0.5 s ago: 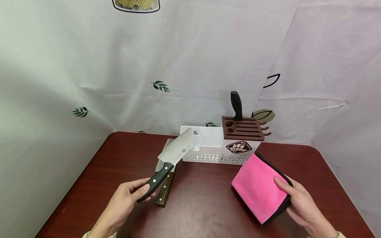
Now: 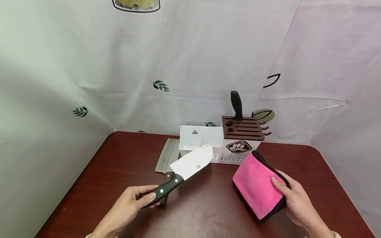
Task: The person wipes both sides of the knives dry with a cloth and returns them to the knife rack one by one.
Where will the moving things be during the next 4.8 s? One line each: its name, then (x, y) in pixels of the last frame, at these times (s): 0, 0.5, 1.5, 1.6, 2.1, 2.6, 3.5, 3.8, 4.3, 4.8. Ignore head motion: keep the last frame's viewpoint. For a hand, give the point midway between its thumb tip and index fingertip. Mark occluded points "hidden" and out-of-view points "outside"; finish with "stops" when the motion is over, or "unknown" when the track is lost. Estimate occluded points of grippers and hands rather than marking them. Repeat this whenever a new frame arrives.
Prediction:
pink cloth with black trim: (260, 185) (256, 183) (244, 184) (244, 184) (246, 182) (241, 185) (224, 190) (223, 189) (225, 188) (234, 186)
cleaver with black riveted handle: (180, 175) (194, 189) (205, 191) (205, 191) (207, 191) (211, 192) (207, 197) (206, 197) (207, 196) (214, 193)
left hand: (155, 194) (166, 203) (174, 202) (175, 201) (177, 202) (182, 202) (188, 203) stops
right hand: (268, 176) (265, 175) (242, 187) (241, 188) (236, 190) (226, 193) (213, 198) (209, 203) (213, 200) (221, 195)

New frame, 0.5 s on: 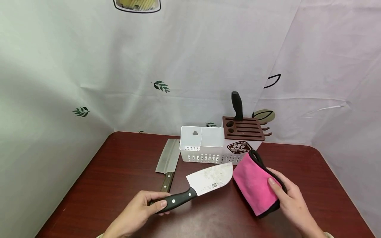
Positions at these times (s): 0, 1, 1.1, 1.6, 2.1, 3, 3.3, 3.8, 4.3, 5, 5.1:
pink cloth with black trim: (257, 183) (244, 185) (244, 185) (247, 183) (241, 186) (225, 190) (223, 189) (226, 188) (235, 186) (248, 184) (248, 184)
cleaver with black riveted handle: (195, 189) (205, 191) (206, 191) (208, 192) (211, 193) (208, 198) (207, 197) (207, 197) (214, 194) stops
left hand: (166, 204) (175, 202) (175, 202) (178, 202) (182, 202) (188, 203) (189, 202) (189, 202) (188, 201) stops
right hand: (266, 175) (243, 187) (241, 188) (236, 190) (226, 194) (214, 199) (210, 203) (214, 201) (221, 196) (238, 186) (238, 185)

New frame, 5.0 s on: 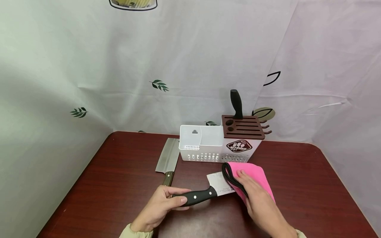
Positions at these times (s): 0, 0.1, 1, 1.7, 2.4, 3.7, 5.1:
pink cloth with black trim: (248, 182) (248, 183) (249, 182) (251, 181) (247, 182) (228, 186) (242, 184)
cleaver with black riveted handle: (214, 191) (215, 191) (215, 190) (214, 191) (215, 191) (207, 196) (216, 191)
right hand: (238, 185) (238, 184) (248, 182) (239, 184) (234, 189) (213, 201) (228, 192)

